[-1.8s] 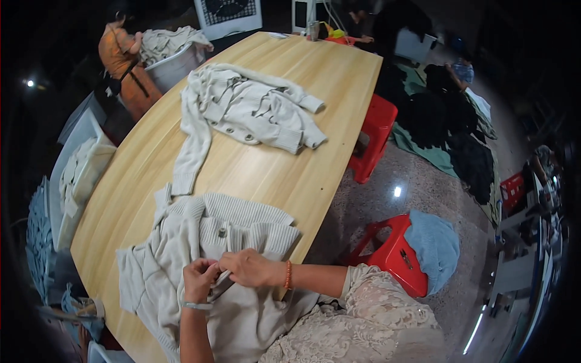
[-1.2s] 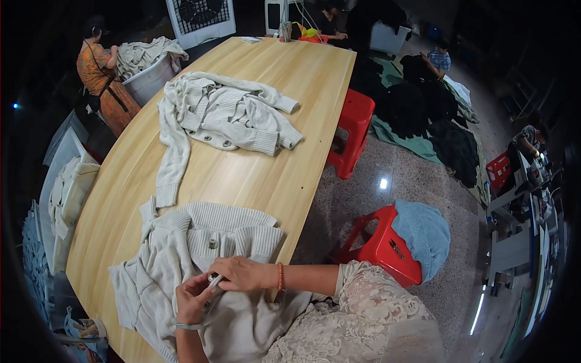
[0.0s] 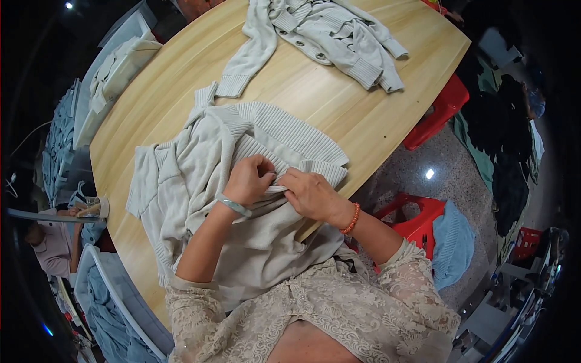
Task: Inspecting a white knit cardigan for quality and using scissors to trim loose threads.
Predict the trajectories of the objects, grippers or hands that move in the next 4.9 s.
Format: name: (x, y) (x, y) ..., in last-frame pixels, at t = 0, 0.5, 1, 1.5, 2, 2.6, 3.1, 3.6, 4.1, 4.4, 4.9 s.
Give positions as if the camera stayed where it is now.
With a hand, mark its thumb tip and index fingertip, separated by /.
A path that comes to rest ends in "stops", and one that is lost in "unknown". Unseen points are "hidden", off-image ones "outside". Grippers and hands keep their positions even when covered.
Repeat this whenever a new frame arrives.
white knit cardigan: (259, 186) (281, 174) (278, 173) (278, 171) (284, 173) (246, 198) (185, 242) (271, 229) (209, 93) (93, 88) (84, 116)
white knit cardigan: (162, 195) (162, 195) (162, 195) (162, 195) (162, 195) (162, 195) (162, 195) (162, 195) (162, 195) (162, 195) (211, 229)
left hand: (271, 172)/(268, 165) (259, 167)/(259, 167) (257, 186)/(261, 170) (250, 178)/(253, 174) (251, 179)/(252, 179) (246, 232)/(233, 198) (248, 210)/(223, 174) (349, 244)/(359, 186) (129, 48)/(135, 52) (47, 109)/(57, 94) (217, 286)/(199, 266)
right hand: (287, 192)/(283, 184) (276, 185)/(273, 173) (270, 186)/(275, 180) (275, 184)/(275, 180) (273, 190)/(271, 186) (297, 188)/(291, 170) (276, 227)/(242, 158) (371, 209)/(362, 155) (355, 131)/(355, 125) (329, 140)/(327, 134) (266, 195)/(248, 186)

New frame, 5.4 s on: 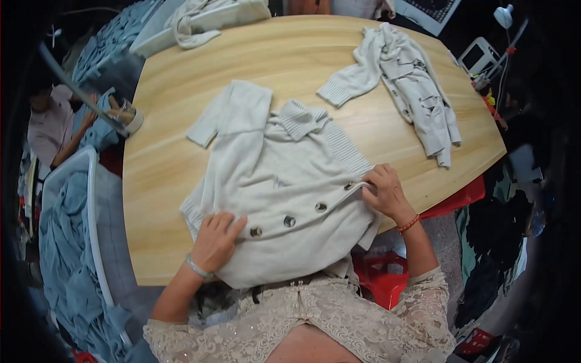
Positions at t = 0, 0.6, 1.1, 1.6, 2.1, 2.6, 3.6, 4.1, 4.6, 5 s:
white knit cardigan: (281, 195) (295, 171) (282, 184) (274, 190) (273, 188) (266, 190) (249, 196) (266, 191) (263, 195) (257, 197)
left hand: (229, 239)/(244, 218) (170, 179)/(180, 151) (216, 245)/(209, 222) (219, 236)/(215, 230) (220, 233)/(214, 227) (221, 233)/(217, 227) (210, 214)/(205, 206) (217, 228)/(218, 221) (211, 231)/(215, 225) (196, 221)/(197, 215)
right hand: (367, 188)/(368, 181) (363, 103)/(358, 98) (356, 187)/(354, 170) (358, 171)/(352, 155) outside (242, 229)/(230, 214) (231, 241)/(227, 233) (230, 239)/(222, 221) (233, 230)/(222, 221) (243, 226)/(242, 219)

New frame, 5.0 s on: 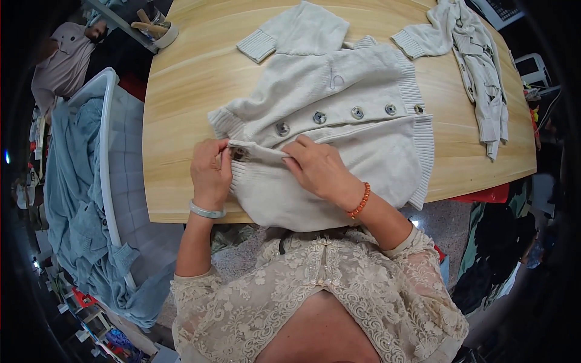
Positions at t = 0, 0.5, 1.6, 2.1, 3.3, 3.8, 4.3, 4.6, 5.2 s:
white knit cardigan: (327, 136) (340, 124) (339, 133) (336, 125) (321, 125) (331, 126) (340, 128) stops
left hand: (229, 150)/(231, 144) (284, 136)/(280, 128) (275, 146)/(282, 141) (271, 127)/(277, 115) (320, 134)/(322, 130) (318, 134)/(307, 125) (345, 123)/(342, 120) (345, 125)/(341, 125) (337, 137)/(343, 130)
right hand: (286, 163)/(286, 155) (298, 156)/(298, 151) (303, 149)/(295, 141) (332, 143)/(333, 138) (341, 139)/(332, 128) (361, 142)/(360, 135) (359, 146)/(361, 137) (353, 145)/(357, 133) (359, 145)/(358, 130)

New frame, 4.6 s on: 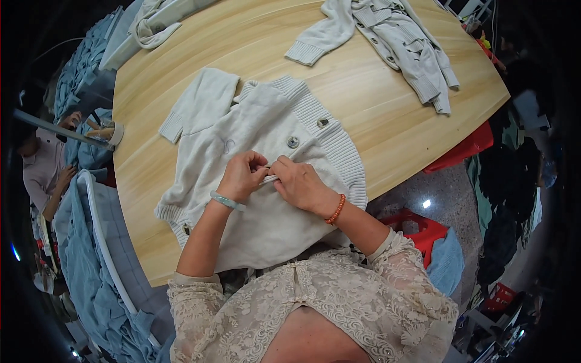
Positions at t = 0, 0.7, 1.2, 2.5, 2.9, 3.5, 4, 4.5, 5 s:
white knit cardigan: (261, 172) (261, 172) (261, 174) (262, 171) (261, 170) (262, 169) (264, 167) (274, 170) (274, 167)
left hand: (266, 167)/(263, 168) (261, 181)/(265, 172) (252, 178)/(249, 174) (281, 170)/(281, 162) (275, 166)/(280, 159) (277, 168)/(277, 165) (307, 146)/(308, 137) (312, 150)/(310, 147) (315, 145)/(313, 146)
right hand: (277, 183)/(275, 172) (280, 182)/(274, 169) (286, 178)/(284, 173) (301, 169)/(295, 154) (300, 166)/(295, 156) (298, 173)/(296, 168) (335, 159)/(331, 150) (327, 166)/(326, 157) (323, 163)/(324, 149)

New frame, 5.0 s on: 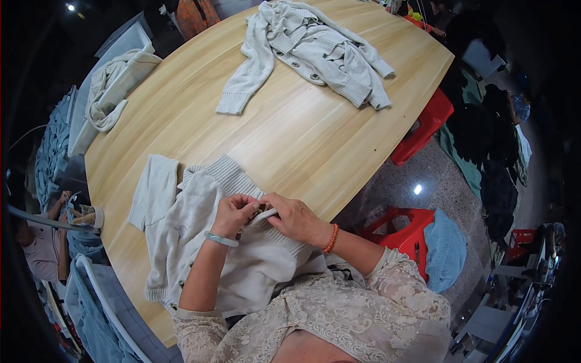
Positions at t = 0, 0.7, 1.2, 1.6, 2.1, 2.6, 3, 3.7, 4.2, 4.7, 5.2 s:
white knit cardigan: (227, 236) (227, 236) (222, 242) (223, 248) (196, 263) (239, 236) (303, 216) (306, 196) (135, 65) outside outside
white knit cardigan: (325, 62) (325, 62) (325, 62) (325, 62) (325, 62) (325, 62) (325, 62) (325, 62) (325, 62) (325, 62) (242, 100)
white knit cardigan: (281, 23) (281, 23) (281, 23) (281, 23) (281, 23) (281, 23) (281, 23) (281, 23) (281, 23) (281, 23) (254, 50)
left hand: (258, 203)/(257, 203) (256, 217)/(257, 209) (256, 216)/(258, 210) (251, 230)/(244, 216) (189, 294)/(176, 287) (249, 278)/(193, 225) (312, 241)/(307, 200) (331, 239)/(328, 215) (62, 83)/(76, 69) (209, 190)/(199, 167) (214, 134)/(214, 121)
right hand: (270, 218)/(266, 205) (272, 215)/(266, 205) (278, 212)/(269, 209) (270, 205)/(271, 199) (239, 245)/(221, 220) (248, 248)/(230, 214) (277, 190)/(267, 171) (276, 147)/(274, 136) (299, 144)/(300, 129) (318, 86)/(333, 59) (274, 186)/(261, 171)

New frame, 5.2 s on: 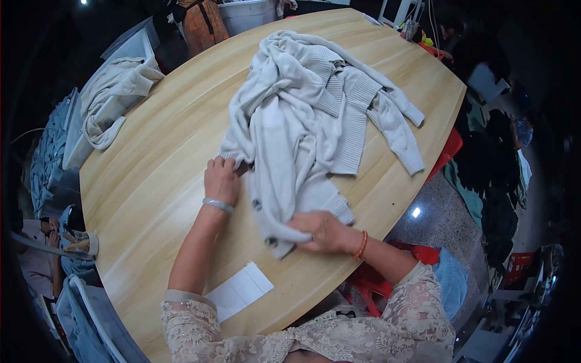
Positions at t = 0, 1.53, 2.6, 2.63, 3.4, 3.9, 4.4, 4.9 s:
white knit cardigan: (290, 168) (414, 57) (356, 112) (353, 113) (382, 97) (355, 113) (348, 13) (393, 42)
white knit cardigan: (277, 77) (263, 68) (288, 53) (290, 50) (326, 37) stops
left hand: (234, 175)/(234, 160) outside (309, 262)/(297, 268) (311, 266)/(299, 271) (267, 141)/(260, 129) (177, 28)/(178, 30) unknown
right hand: (301, 241)/(289, 226) (395, 115)/(387, 92) (323, 30)/(321, 19) (328, 20)/(328, 11) (351, 131)/(336, 115) (346, 83)/(337, 67) outside (395, 153)/(402, 144)

